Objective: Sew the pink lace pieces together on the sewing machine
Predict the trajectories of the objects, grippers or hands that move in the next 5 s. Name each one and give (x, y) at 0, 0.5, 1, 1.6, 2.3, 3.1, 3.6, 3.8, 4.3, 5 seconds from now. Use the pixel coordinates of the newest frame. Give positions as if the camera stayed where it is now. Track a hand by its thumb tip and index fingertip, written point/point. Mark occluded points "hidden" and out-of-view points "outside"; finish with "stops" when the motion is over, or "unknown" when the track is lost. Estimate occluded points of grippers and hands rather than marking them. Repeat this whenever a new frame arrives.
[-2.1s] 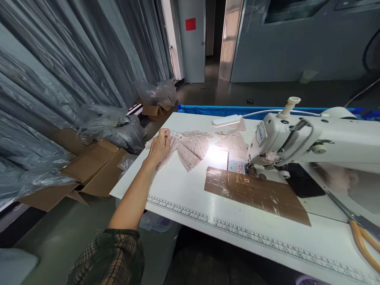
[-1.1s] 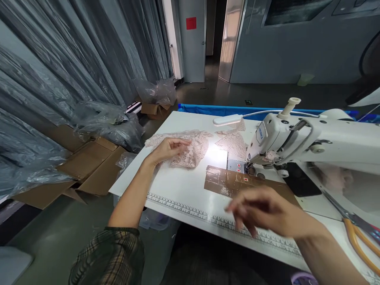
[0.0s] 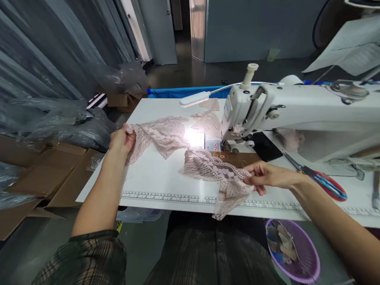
pink lace piece: (218, 176) (228, 177) (238, 182) (232, 166) (234, 166) (223, 166) (204, 171) (206, 169) (203, 167) (206, 163)
right hand: (242, 185)/(247, 187) (246, 175)/(254, 179) (261, 184)/(260, 186) (252, 159)/(254, 159) (251, 154)/(257, 159) (234, 152)/(230, 154) (225, 163)/(218, 156) (223, 162)/(216, 154) stops

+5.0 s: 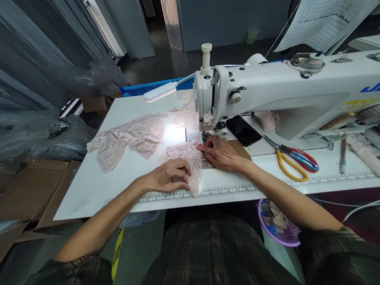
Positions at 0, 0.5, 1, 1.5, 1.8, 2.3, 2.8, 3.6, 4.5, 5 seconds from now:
pink lace piece: (187, 158) (188, 156) (189, 156) (188, 158) (187, 157) (188, 156) (188, 156) (188, 167) (192, 164) (194, 164)
left hand: (190, 189)/(187, 188) (196, 186)/(199, 175) (193, 180)/(196, 165) (190, 179)/(192, 182) (191, 180)/(194, 180) (193, 179)/(197, 177) (192, 177)/(196, 176) (201, 167)/(201, 156) (201, 152)/(202, 143) (201, 151)/(202, 141)
right hand: (206, 154)/(196, 148) (207, 156)/(199, 152) (207, 153)/(197, 148) (206, 153)/(196, 147) (209, 151)/(198, 145) (209, 154)/(199, 153) (214, 160)/(201, 158) (211, 163)/(200, 162) (212, 158)/(203, 155) (212, 157)/(204, 155)

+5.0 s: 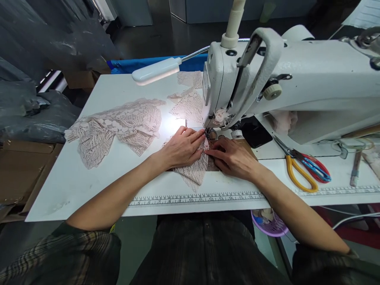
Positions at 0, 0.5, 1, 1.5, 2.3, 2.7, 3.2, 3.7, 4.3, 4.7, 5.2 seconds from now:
pink lace piece: (194, 165) (194, 164) (196, 162) (196, 157) (195, 145) (195, 144) (193, 141) (188, 139) (190, 139) stops
left hand: (203, 151)/(205, 139) (204, 152)/(205, 141) (202, 155)/(205, 147) (204, 152)/(204, 139) (197, 158)/(201, 148) (197, 153)/(192, 158) (204, 169)/(206, 152) (194, 158)/(202, 160) (198, 164)/(204, 163) (199, 166)/(199, 169) (200, 168)/(200, 171)
right hand: (215, 159)/(205, 155) (215, 160)/(204, 154) (214, 158)/(206, 152) (214, 151)/(207, 144) (222, 146)/(214, 142) (219, 151)/(212, 147) (207, 158)/(205, 159) (220, 148)/(213, 144) (216, 152)/(206, 145) (216, 155)/(205, 152) (215, 157)/(205, 154)

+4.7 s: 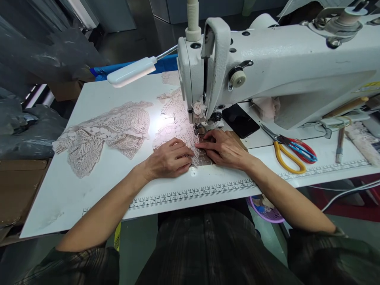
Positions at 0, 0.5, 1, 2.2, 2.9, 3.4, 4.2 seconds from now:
pink lace piece: (180, 137) (179, 139) (177, 134) (175, 129) (174, 124) (174, 122) (171, 122)
left hand: (190, 162)/(190, 165) (191, 164)/(192, 167) (189, 167)/(192, 166) (194, 157)/(195, 147) (194, 154)/(193, 142) (196, 154)/(194, 136) (196, 152)/(193, 132)
right hand: (206, 150)/(195, 148) (206, 151)/(196, 150) (205, 151)/(196, 149) (205, 145)/(196, 138) (205, 145)/(196, 139) (210, 140)/(203, 138) (212, 131)/(217, 134)

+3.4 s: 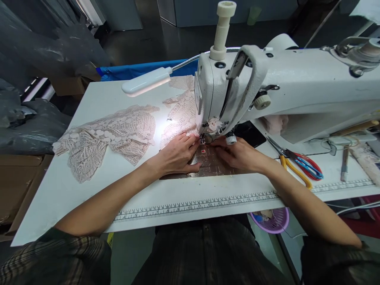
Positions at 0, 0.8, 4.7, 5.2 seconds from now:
pink lace piece: (181, 130) (179, 129) (175, 141) (176, 146)
left hand: (202, 164)/(200, 144) (202, 162)/(199, 141) (169, 138)/(169, 124) (195, 145)/(195, 136)
right hand: (217, 151)/(210, 148) (219, 141)/(224, 145) unknown

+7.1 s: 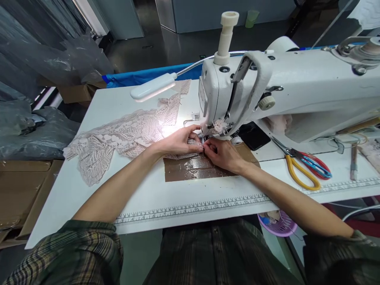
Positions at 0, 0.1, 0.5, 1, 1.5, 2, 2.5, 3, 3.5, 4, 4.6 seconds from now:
pink lace piece: (185, 152) (185, 153) (185, 153) (185, 155) (179, 152) (179, 155) (180, 156) (178, 152) (181, 151) (185, 145) (178, 157)
blue-handled thread snips: (312, 164) (312, 164) (312, 164) (312, 164) (312, 164) (312, 164) (312, 164) (312, 164) (312, 164) (287, 148) (242, 158)
left hand: (205, 150)/(206, 138) (205, 149)/(206, 139) (204, 150)/(205, 141) (203, 150)/(204, 142) (195, 145)/(196, 128) (191, 150)/(194, 135) (191, 152)/(194, 135) (189, 144)/(189, 129) (192, 142)/(191, 129) (194, 149)/(190, 145) (188, 165)/(186, 166)
right hand: (204, 149)/(205, 151) (205, 148)/(205, 150) (207, 145)/(206, 149) (206, 148)/(206, 149) (206, 149)/(203, 145) (206, 150)/(201, 147) (206, 151)/(201, 148) (207, 151)/(201, 148) (211, 164)/(206, 164) (288, 155)/(285, 150) (247, 164)/(240, 165)

